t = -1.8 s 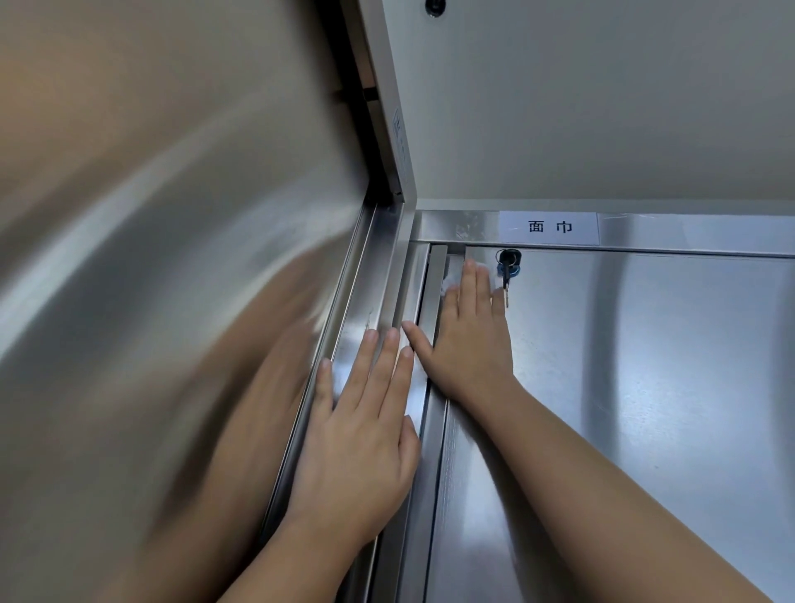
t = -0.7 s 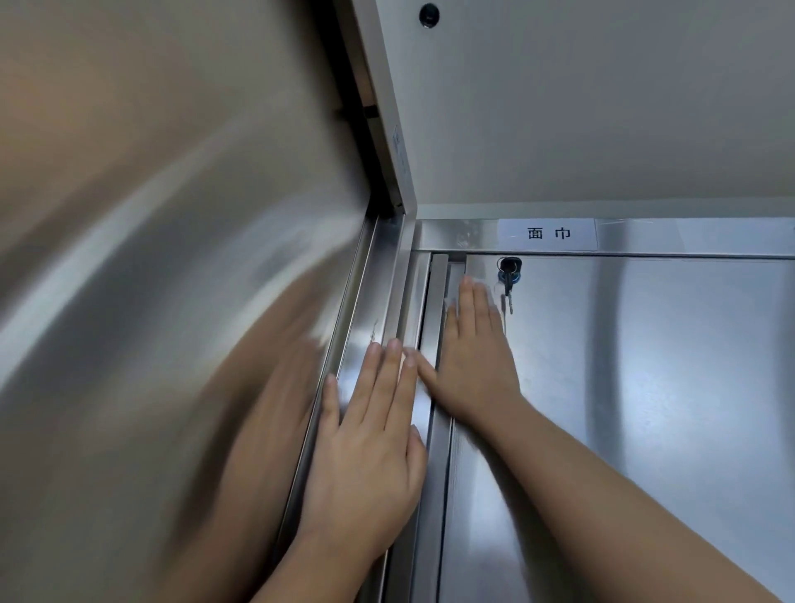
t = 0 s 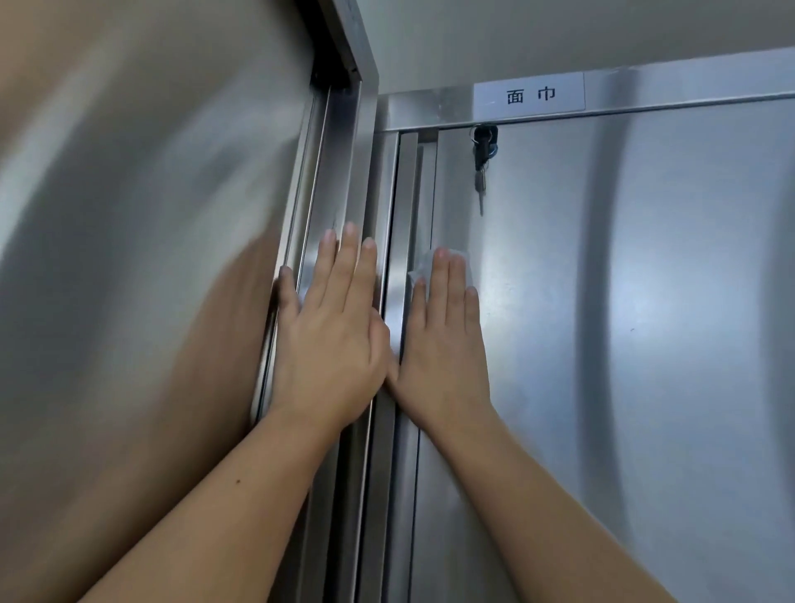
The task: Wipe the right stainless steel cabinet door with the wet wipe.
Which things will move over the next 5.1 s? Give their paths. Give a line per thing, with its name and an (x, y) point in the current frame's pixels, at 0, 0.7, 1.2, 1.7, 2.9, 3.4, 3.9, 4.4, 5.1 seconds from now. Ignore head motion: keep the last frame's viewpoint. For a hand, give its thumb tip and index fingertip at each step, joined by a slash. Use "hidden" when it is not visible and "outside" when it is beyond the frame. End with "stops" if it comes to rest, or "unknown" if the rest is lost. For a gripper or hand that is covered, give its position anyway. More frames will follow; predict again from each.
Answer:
white wet wipe: (441, 269) (432, 423) (430, 408) (431, 442) outside (368, 583) outside (361, 583) (385, 345)
left hand: (370, 306)/(364, 231) (371, 318)/(366, 253) (371, 324)/(368, 256) (364, 347)/(367, 277) (358, 351)/(365, 279) (358, 351)/(365, 279) (358, 353)/(364, 281) (359, 350)/(363, 277) (358, 340)/(348, 274)
right hand: (383, 318)/(430, 255) (376, 489)/(424, 423) (375, 469)/(425, 410) (376, 509)/(424, 444) outside outside/(358, 589) outside outside (373, 414)/(375, 343)

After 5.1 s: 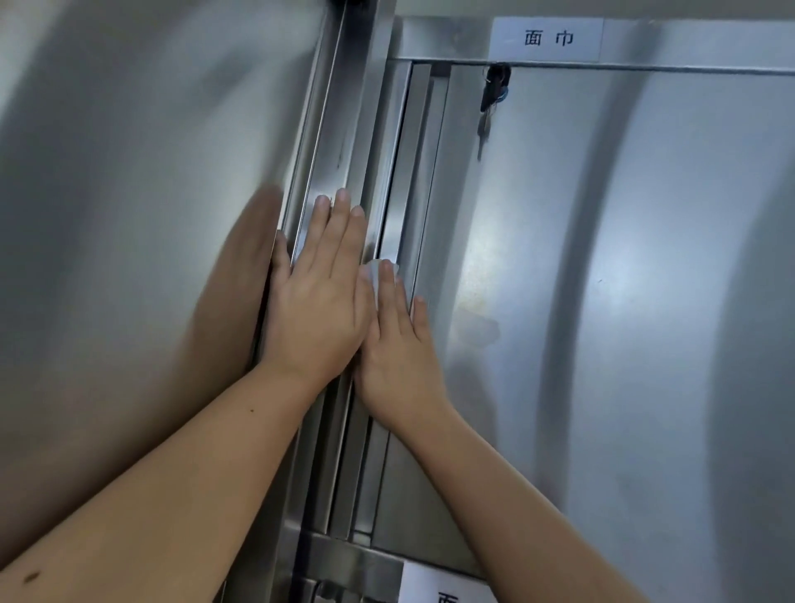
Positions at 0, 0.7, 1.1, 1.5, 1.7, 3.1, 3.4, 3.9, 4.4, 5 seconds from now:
white wet wipe: (380, 274) (398, 155) (412, 84) (407, 94) (399, 146) (432, 497) (432, 543) (431, 544) stops
left hand: (360, 261)/(353, 200) (359, 268)/(354, 211) (358, 275)/(352, 216) (359, 274)/(353, 216) (358, 274)/(356, 212) outside/(342, 520) outside/(339, 560) outside/(339, 566) outside/(335, 565) outside/(329, 565)
right hand: (364, 333)/(371, 271) (366, 205)/(387, 144) (376, 136)/(404, 77) (377, 144)/(399, 85) (367, 197)/(387, 137) (433, 575)/(424, 496) outside/(423, 540) outside/(426, 541) outside/(423, 547) outside/(422, 549)

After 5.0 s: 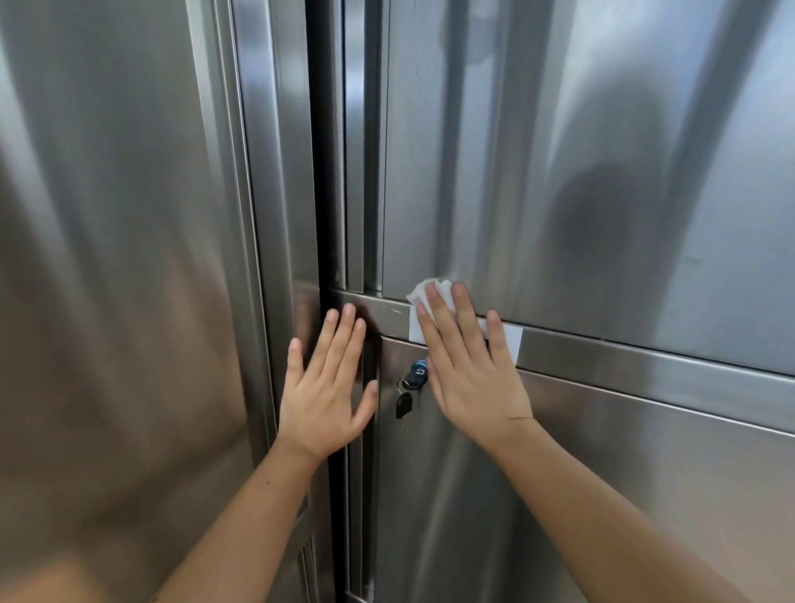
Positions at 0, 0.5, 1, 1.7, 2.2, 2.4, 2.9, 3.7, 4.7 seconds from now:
white wet wipe: (431, 297) (435, 293) (444, 372) (354, 411) (344, 363) (346, 376) (345, 346) (351, 415) (369, 363)
left hand: (369, 372)/(352, 314) (370, 404)/(355, 354) (394, 449)/(379, 405) (390, 475)/(373, 425) (389, 474)/(375, 426) (387, 477)/(375, 430) (388, 481)/(377, 434) (387, 501)/(376, 458) (384, 503)/(375, 464)
right hand: (431, 350)/(423, 295) (436, 345)/(429, 291) (437, 405)/(442, 363) (368, 431)/(349, 395) (353, 388)/(342, 348) (354, 401)/(344, 361) (346, 373)/(345, 331) (351, 440)/(350, 400) (339, 388)/(371, 342)

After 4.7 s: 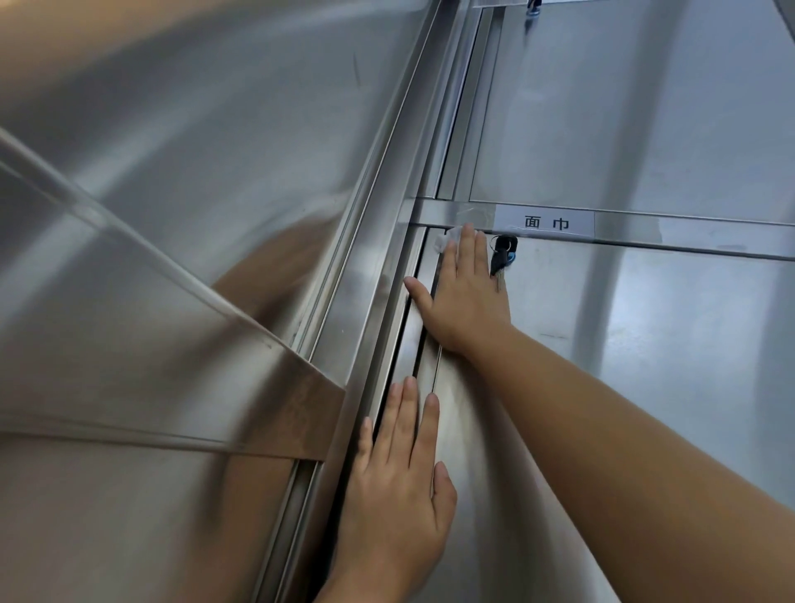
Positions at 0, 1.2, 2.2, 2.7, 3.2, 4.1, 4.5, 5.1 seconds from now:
white wet wipe: (455, 241) (430, 388) (395, 562) outside outside outside outside (381, 591)
left hand: (435, 459)/(425, 396) outside/(387, 562) outside outside outside outside outside outside
right hand: (409, 276)/(456, 232) (385, 444)/(426, 367) outside/(388, 539) outside outside outside outside outside/(393, 571)

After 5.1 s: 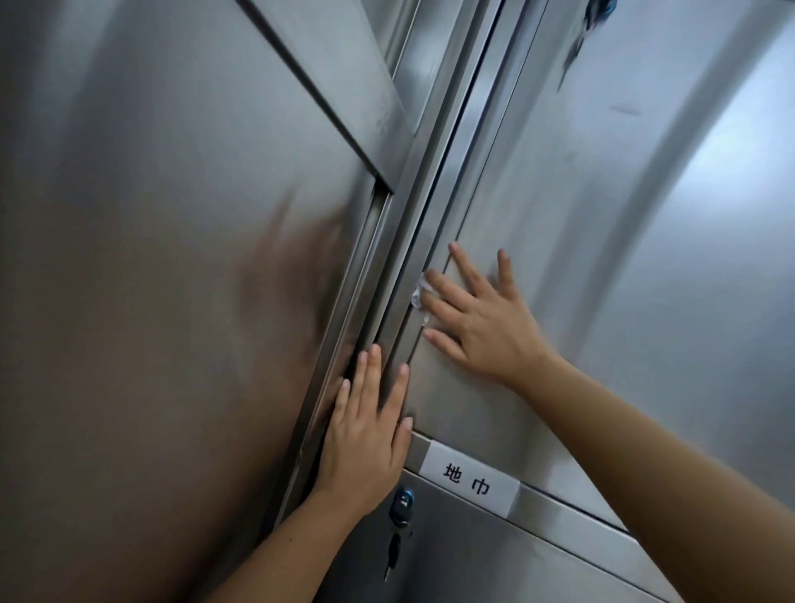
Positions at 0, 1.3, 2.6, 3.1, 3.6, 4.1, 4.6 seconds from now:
white wet wipe: (425, 296) (523, 48) (502, 12) (490, 46) (464, 123) (443, 196) (413, 274)
left hand: (404, 413)/(399, 362) (459, 271)/(458, 217) (461, 270)/(458, 217) (459, 270)/(458, 219) (458, 268)/(454, 221) (438, 338)/(435, 293) (417, 391)/(416, 343)
right hand: (426, 324)/(433, 290) (475, 75)/(513, 31) (474, 63)/outside (470, 89)/(482, 26) (451, 169)/(454, 110) (432, 240)/(431, 181) (405, 319)/(403, 261)

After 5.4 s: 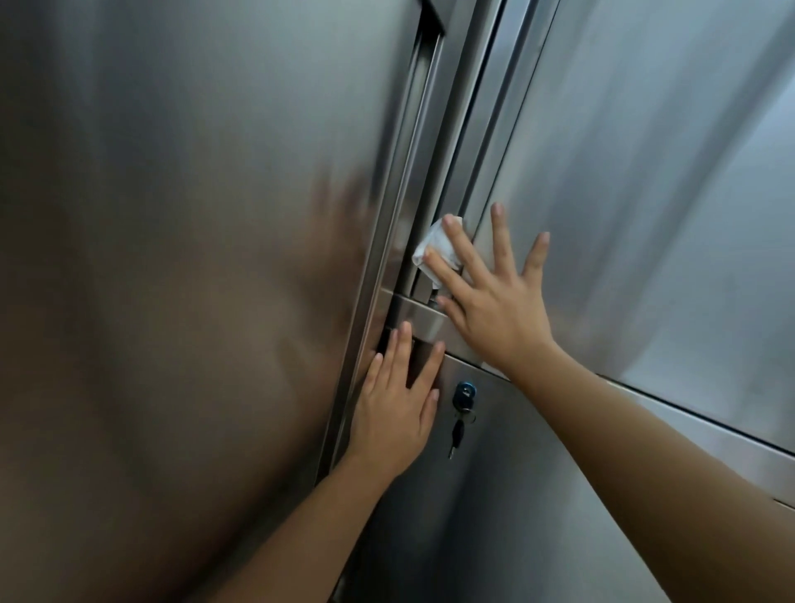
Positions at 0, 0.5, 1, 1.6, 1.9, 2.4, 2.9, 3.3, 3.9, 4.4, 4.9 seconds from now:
white wet wipe: (437, 249) (420, 308) (427, 313) (445, 299) (472, 211) (465, 244) (517, 126) outside outside outside outside
left hand: (430, 386)/(432, 339) (429, 400)/(426, 351) (428, 402)/(429, 348) (427, 399)/(427, 348) (434, 386)/(433, 332) (443, 353)/(440, 306) (500, 237)/(487, 175) (543, 145)/(530, 68) (560, 66)/(540, 3) (555, 68)/(541, 7) (556, 65)/outside
right hand: (440, 294)/(430, 240) (430, 341)/(415, 292) (443, 345)/(433, 294) (451, 347)/(440, 291) (472, 265)/(463, 204) (473, 293)/(453, 236) (511, 183)/(502, 108) (569, 38)/outside outside outside outside

